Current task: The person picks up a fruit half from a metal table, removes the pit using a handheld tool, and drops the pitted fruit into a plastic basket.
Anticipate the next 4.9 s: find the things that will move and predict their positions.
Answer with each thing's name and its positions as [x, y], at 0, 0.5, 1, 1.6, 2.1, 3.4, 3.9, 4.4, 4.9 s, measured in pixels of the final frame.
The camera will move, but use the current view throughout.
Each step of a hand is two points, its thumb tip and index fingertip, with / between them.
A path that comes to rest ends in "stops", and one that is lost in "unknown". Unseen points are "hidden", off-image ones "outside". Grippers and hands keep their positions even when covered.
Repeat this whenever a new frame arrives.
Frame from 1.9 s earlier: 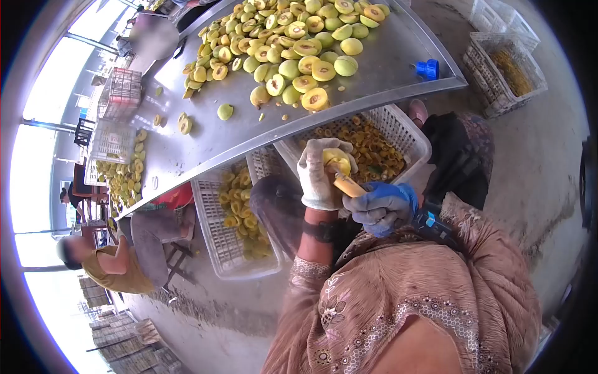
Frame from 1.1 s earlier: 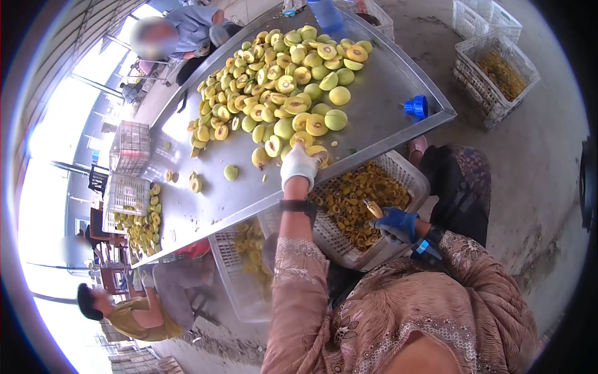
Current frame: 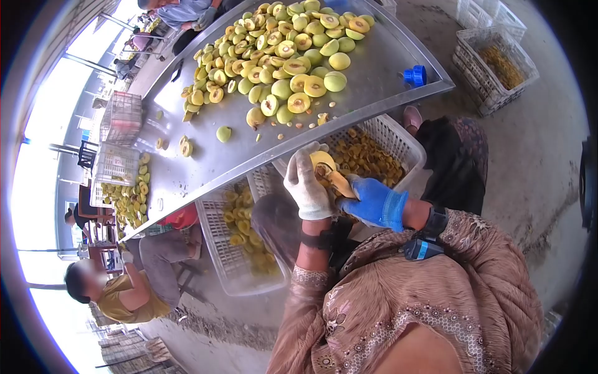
wooden-handled pitting tool: [339, 182] [345, 192] [363, 187] [365, 178] [318, 162] [334, 201] [329, 199] [359, 176] [357, 170]
yellow-green fruit half: [321, 165] [334, 169] hidden hidden hidden hidden hidden hidden hidden
yellow-green fruit half: [224, 134] [224, 134] [224, 134] [240, 139] [262, 147] [323, 182] [319, 178] hidden hidden
yellow-green fruit half: [255, 118] [255, 118] [255, 118] [255, 118] [255, 118] [255, 118] [255, 118] [255, 118] [262, 128]
left hand: [301, 153]/[315, 148] [313, 153]/[334, 150] [222, 190]/[218, 192] [239, 136]/[233, 124] [236, 138]/[258, 132] [298, 162]/[326, 165] [292, 155]/[317, 159] [215, 176]/[192, 171] [264, 124]/[255, 107]
right hand: [336, 203]/[339, 184] [354, 205]/[360, 216] [365, 198]/[371, 204] [362, 190]/[369, 193] [320, 183]/[321, 178] [341, 218]/[347, 226] [339, 217]/[349, 221] [357, 190]/[362, 195] [354, 183]/[363, 190]

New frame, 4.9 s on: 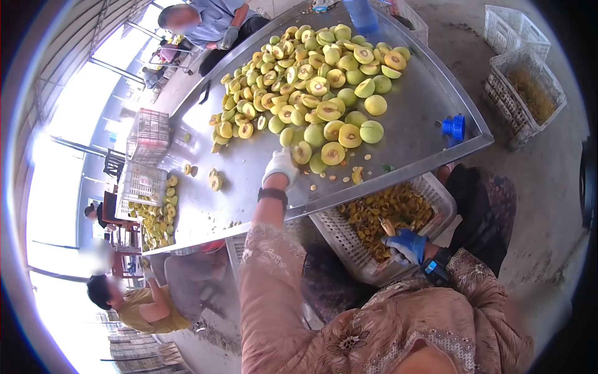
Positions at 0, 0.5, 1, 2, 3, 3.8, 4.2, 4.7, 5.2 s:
wooden-handled pitting tool: [388, 227] [355, 235] [350, 252] [381, 231] [358, 240] [358, 281] [360, 278] [393, 237] [390, 230]
yellow-green fruit half: [295, 181] [307, 210] [332, 242] hidden hidden hidden hidden hidden hidden
yellow-green fruit half: [302, 152] [302, 152] [302, 152] [302, 152] [327, 222] [344, 272] [357, 260] [263, 257] hidden
left hand: [296, 171]/[287, 151] [284, 203]/[302, 192] [309, 235]/[327, 225] [256, 199]/[231, 188] [300, 208]/[321, 199] [329, 253]/[353, 246] [335, 240]/[364, 241] [253, 246]/[253, 240] [313, 173]/[299, 154]
right hand: [383, 241]/[391, 247] [353, 259]/[351, 248] [344, 268]/[343, 254] [380, 242]/[385, 250] [357, 259]/[355, 255] [360, 300]/[360, 298] [365, 291]/[372, 301] [391, 248]/[396, 251] [389, 243]/[395, 247]

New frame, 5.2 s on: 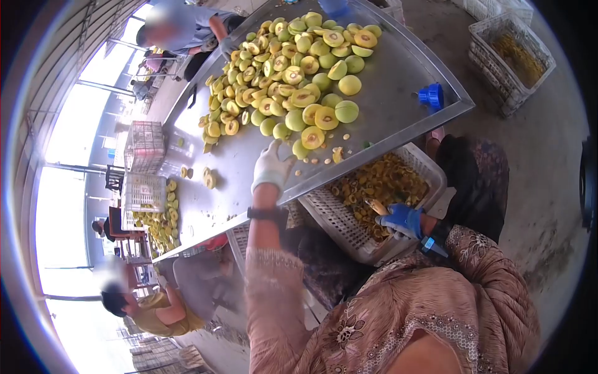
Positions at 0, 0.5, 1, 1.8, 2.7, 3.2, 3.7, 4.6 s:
wooden-handled pitting tool: [377, 207] [376, 201] [327, 224] [375, 200] [351, 210] [337, 226] [342, 235] [345, 250]
yellow-green fruit half: [301, 149] [274, 152] [298, 209] hidden hidden hidden hidden hidden
yellow-green fruit half: [312, 137] [312, 137] [312, 137] [310, 137] [314, 188] [311, 217] [320, 231] [334, 233]
left hand: [293, 159]/[278, 142] [279, 158]/[275, 145] [271, 202]/[294, 191] [306, 139]/[293, 136] [295, 172]/[306, 164] [280, 207]/[304, 192] [294, 215]/[320, 210] [320, 211]/[338, 210]
right hand: [377, 220]/[385, 224] [377, 218]/[382, 221] [328, 247]/[326, 234] [371, 216]/[379, 219] [352, 236]/[351, 223] [336, 248]/[336, 230] [344, 254]/[348, 235] [350, 265]/[353, 272]

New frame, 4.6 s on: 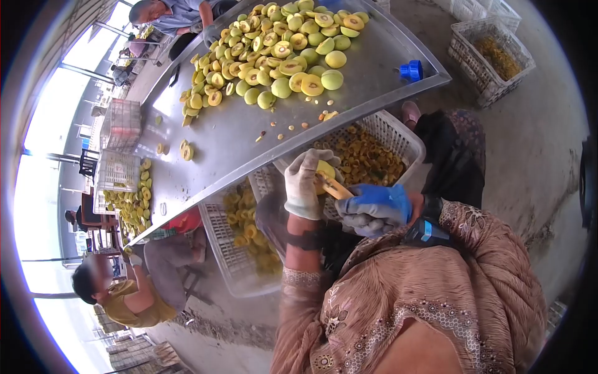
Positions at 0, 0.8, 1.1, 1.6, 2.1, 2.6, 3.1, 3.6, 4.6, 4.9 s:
wooden-handled pitting tool: [336, 190] [361, 178] [363, 166] [359, 178] [362, 173] [331, 158] [325, 171] [335, 187] [333, 192] [359, 183]
yellow-green fruit half: hidden hidden hidden hidden hidden [281, 138] [303, 159] [318, 171] [322, 167] [270, 184]
left hand: [310, 151]/[327, 155] [222, 135]/[200, 129] [281, 94]/[269, 87] [281, 98]/[271, 84] [292, 93]/[283, 83] [251, 127]/[279, 122] [278, 153]/[294, 143] [300, 154]/[313, 152] [293, 151]/[319, 146] [247, 174]/[257, 168]
right hand: [342, 206]/[346, 216] [360, 191]/[367, 196] [364, 180]/[370, 180] [359, 192]/[366, 193] [361, 186]/[368, 188] [333, 179]/[332, 175] [322, 190]/[322, 180] [334, 214]/[333, 211] [346, 208]/[353, 219] [357, 195]/[364, 193]

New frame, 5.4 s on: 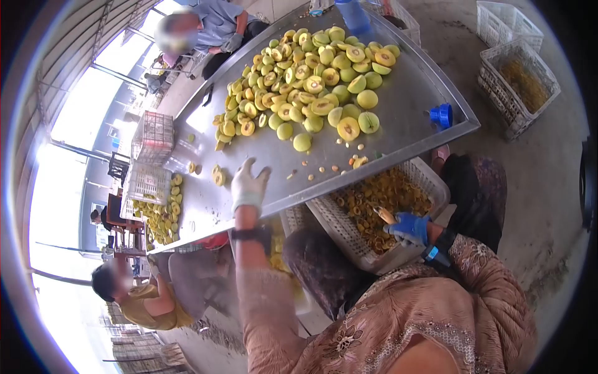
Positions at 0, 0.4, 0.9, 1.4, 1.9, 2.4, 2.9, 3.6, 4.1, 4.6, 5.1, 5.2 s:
wooden-handled pitting tool: [385, 215] [385, 208] [367, 211] [345, 229] [352, 243] [349, 245] [350, 249] [354, 255] [374, 232] [394, 204] [404, 189] [394, 188]
yellow-green fruit half: [302, 142] [305, 139] [312, 184] [322, 221] [332, 233] [327, 240] [329, 247] [337, 236] [282, 238] hidden hidden hidden
yellow-green fruit half: [349, 128] [349, 128] [349, 128] [349, 128] [349, 128] [349, 128] [349, 128] [349, 128] [349, 128] [349, 128] [332, 137] [331, 153]
left hand: [268, 171]/[253, 162] [312, 145]/[303, 136] [285, 179]/[306, 164] [297, 209]/[317, 196] [306, 226]/[329, 210] [297, 240]/[319, 214] [303, 250]/[324, 220] [324, 229]/[339, 209] [288, 231]/[279, 219] [329, 139]/[322, 110] [342, 133]/[334, 126] [335, 145]/[332, 138]
right hand: [385, 229]/[393, 233] [384, 223]/[391, 227] [369, 233]/[367, 226] [343, 253]/[343, 243] [349, 267]/[343, 258] [347, 271]/[340, 246] [349, 272]/[344, 260] [351, 276]/[359, 283] [375, 245]/[382, 245] [391, 218]/[398, 224] [399, 205]/[400, 207] [393, 208]/[391, 206]

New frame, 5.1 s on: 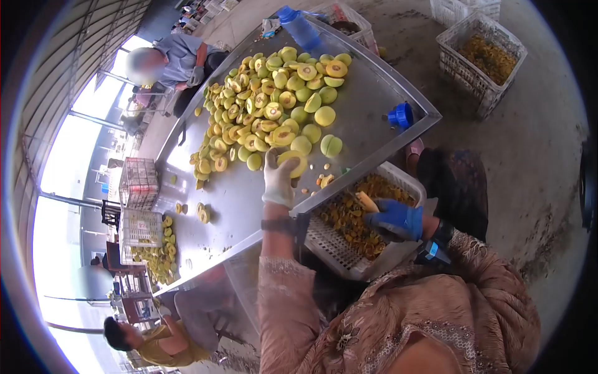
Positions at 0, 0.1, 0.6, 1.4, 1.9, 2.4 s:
wooden-handled pitting tool: [367, 202] [355, 204] [329, 239] [334, 257] stops
yellow-green fruit half: [292, 164] [293, 181] [307, 232] [314, 245] [317, 244] [316, 236]
left hand: [300, 159]/[291, 153] [293, 173]/[291, 166] [276, 229]/[299, 211] [291, 241]/[308, 226] [299, 227]/[320, 223] [286, 229]/[314, 214]
right hand: [364, 220]/[367, 220] [356, 225]/[357, 221] [330, 262]/[330, 250] [336, 280]/[335, 278] [338, 275]/[353, 283] [344, 264]/[352, 275]

